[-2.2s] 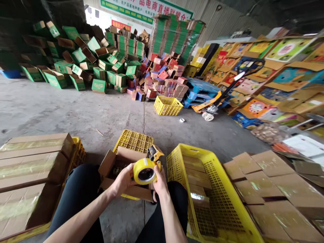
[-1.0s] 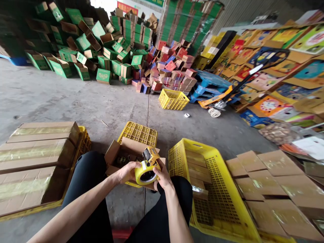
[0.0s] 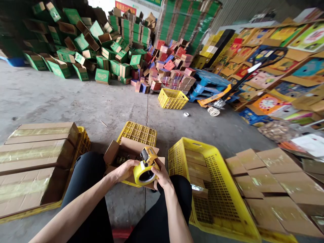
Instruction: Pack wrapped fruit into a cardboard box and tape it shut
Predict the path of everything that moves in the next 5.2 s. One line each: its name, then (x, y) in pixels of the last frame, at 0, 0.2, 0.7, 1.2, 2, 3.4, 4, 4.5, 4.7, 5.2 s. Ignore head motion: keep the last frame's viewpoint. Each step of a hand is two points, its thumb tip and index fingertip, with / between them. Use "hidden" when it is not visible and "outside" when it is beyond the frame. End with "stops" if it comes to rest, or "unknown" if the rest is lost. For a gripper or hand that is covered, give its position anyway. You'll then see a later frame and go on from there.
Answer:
left hand: (141, 163)/(146, 167) (142, 164)/(146, 167) (140, 164)/(145, 167) (138, 159)/(139, 160) (142, 171)/(141, 170) (142, 175)/(142, 173) (141, 176)/(142, 173) (141, 174)/(143, 172) (141, 174)/(142, 172) (137, 170)/(137, 167)

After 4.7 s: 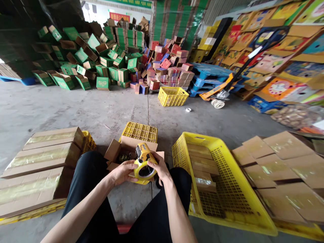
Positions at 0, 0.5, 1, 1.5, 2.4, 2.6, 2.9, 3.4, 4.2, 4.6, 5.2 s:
yellow tape dispenser: (145, 164) (145, 165) (145, 166) (145, 167) (144, 169) (144, 169) (144, 168) (145, 167) (141, 161) (139, 163) (137, 164)
left hand: (139, 166)/(140, 165) (134, 162)/(135, 160) (136, 168)/(140, 164) (135, 166)/(140, 165) (135, 164)/(136, 166) (135, 163)/(136, 166) (134, 163)/(137, 164) (129, 163)/(133, 162) (140, 171)/(138, 168) (141, 174)/(137, 168) (141, 177)/(138, 172)
right hand: (147, 162)/(147, 153) (148, 160)/(147, 153) (146, 160)/(145, 155) (146, 161)/(145, 156) (145, 162)/(144, 156) (145, 162)/(143, 156) (144, 161)/(143, 156) (145, 163)/(145, 155) (147, 160)/(149, 149) (140, 163)/(136, 163) (136, 162)/(135, 166)

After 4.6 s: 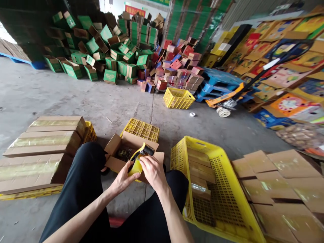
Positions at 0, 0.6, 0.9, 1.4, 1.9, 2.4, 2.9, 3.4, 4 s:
right hand: (141, 161)/(136, 160) (137, 159)/(135, 163) (135, 155)/(133, 161) (135, 155)/(133, 160) (135, 157)/(133, 160) (135, 157)/(134, 160) (136, 155)/(135, 161) (136, 157)/(134, 159) (136, 158)/(135, 159)

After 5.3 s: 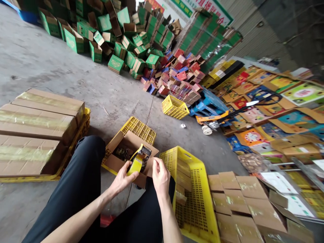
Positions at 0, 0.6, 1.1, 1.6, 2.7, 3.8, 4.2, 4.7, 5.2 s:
yellow tape dispenser: (139, 161) (140, 173) (147, 173) (150, 173) (146, 172) (145, 173) (147, 173) (149, 174) (149, 174)
left hand: (138, 172)/(135, 167) (134, 161)/(134, 172) (134, 151)/(137, 156) (141, 153)/(140, 158) (148, 155)/(146, 172) (145, 156)/(142, 172) (147, 158)/(143, 171) (148, 158)/(143, 168) (151, 169)/(142, 169)
right hand: (153, 161)/(151, 158) (150, 174)/(143, 161) (150, 179)/(149, 165) (146, 182)/(151, 168) (142, 181)/(147, 168) (138, 180)/(146, 166) (140, 180)/(147, 171) (143, 179)/(148, 168) (146, 181)/(150, 172)

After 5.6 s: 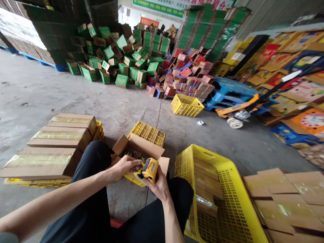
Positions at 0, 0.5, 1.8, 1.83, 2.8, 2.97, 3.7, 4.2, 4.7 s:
yellow tape dispenser: (147, 169) (147, 169) (147, 170) (147, 170) (144, 172) (144, 171) (145, 171) (146, 170) (152, 162)
left hand: (145, 160)/(142, 168) (146, 158)/(142, 165) (144, 159)/(141, 155) (144, 160)/(141, 155) (138, 159)/(140, 155) (138, 163)/(140, 154) unknown
right hand: (144, 177)/(149, 168) (143, 176)/(149, 167) (143, 178)/(151, 165) (143, 178)/(151, 165) (141, 179)/(149, 165) (142, 179)/(149, 165) (143, 179)/(150, 165) (144, 178)/(151, 164) (153, 175)/(157, 153)

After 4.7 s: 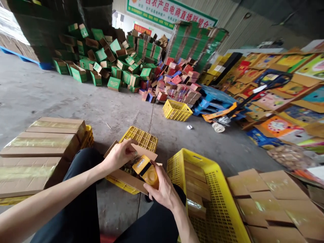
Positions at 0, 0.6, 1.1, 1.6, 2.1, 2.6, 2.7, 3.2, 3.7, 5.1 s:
yellow tape dispenser: (146, 169) (153, 138) (148, 141) stops
open cardboard box: (133, 168) (130, 163) (132, 161) (131, 164) stops
wrapped yellow-green fruit: hidden (144, 172) (144, 172) (144, 172) (140, 168) (137, 165) (138, 163) (138, 165) hidden hidden
wrapped yellow-green fruit: hidden (128, 168) (128, 168) (128, 168) (128, 168) (129, 165) (129, 164) (130, 161) hidden hidden
left hand: (134, 153)/(138, 145) (121, 135)/(122, 131) (120, 135)/(118, 132) (118, 138)/(115, 134) (124, 157)/(129, 155) (125, 173)/(127, 167) (125, 174)/(128, 167) (130, 158)/(124, 162) (129, 152)/(128, 156) (125, 163)/(129, 160)
right hand: (147, 182)/(151, 160) (155, 146)/(156, 132) (152, 147)/(148, 138) (158, 147)/(157, 143) (138, 168)/(135, 160) (141, 164)/(136, 159) (142, 164)/(138, 156) (142, 164)/(139, 160) (129, 172)/(125, 164) (139, 162)/(134, 159)

